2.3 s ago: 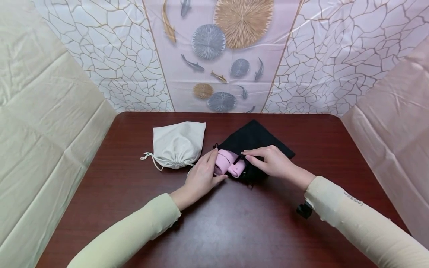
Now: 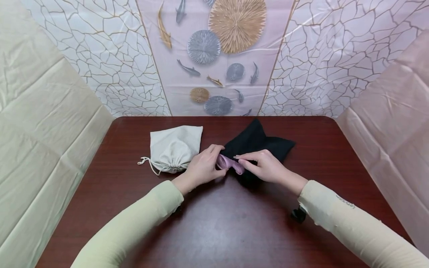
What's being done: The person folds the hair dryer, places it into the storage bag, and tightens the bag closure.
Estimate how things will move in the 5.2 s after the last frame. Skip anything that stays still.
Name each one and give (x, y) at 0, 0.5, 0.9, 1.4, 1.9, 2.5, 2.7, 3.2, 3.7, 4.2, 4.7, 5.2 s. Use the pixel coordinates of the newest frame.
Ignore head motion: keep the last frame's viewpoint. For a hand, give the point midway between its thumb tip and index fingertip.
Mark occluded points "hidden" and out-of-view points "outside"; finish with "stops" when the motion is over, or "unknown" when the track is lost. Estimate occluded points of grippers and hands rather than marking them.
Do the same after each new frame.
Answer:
pink folded hair dryer: (229, 164) (230, 164) (231, 164) (232, 164) (232, 162) (233, 160) (234, 162) (235, 162) (237, 162) (238, 162) (234, 167) (233, 172)
black drawstring bag: (257, 147) (258, 146) (257, 146) (257, 148) (256, 149) (256, 146) (255, 146) (255, 146) (256, 146) (255, 146) (252, 150) (249, 152)
left hand: (229, 159) (230, 159) (231, 159) (232, 159) (230, 158) (230, 155) (230, 158) (231, 156) (230, 156) (224, 156) (222, 164) (220, 171)
right hand: (242, 159) (244, 161) (248, 163) (262, 177) (260, 176) (260, 170) (260, 168) (260, 168) (263, 166) (266, 169) (271, 178) (272, 185)

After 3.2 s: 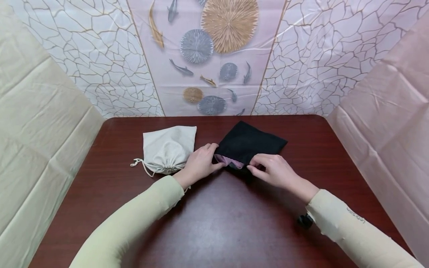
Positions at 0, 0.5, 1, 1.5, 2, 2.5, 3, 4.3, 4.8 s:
pink folded hair dryer: (229, 162) (232, 162) (232, 162) (229, 167) (228, 171) (228, 172) (230, 173) (244, 157) hidden
black drawstring bag: (249, 145) (250, 145) (250, 146) (246, 149) (243, 151) (242, 152) (241, 151) (243, 143) (243, 145)
left hand: (225, 156) (225, 156) (219, 156) (217, 164) (215, 171) (214, 173) (212, 172) (192, 152) (186, 155)
right hand: (254, 167) (257, 165) (260, 167) (265, 176) (266, 184) (265, 180) (275, 174) (319, 163) (320, 164)

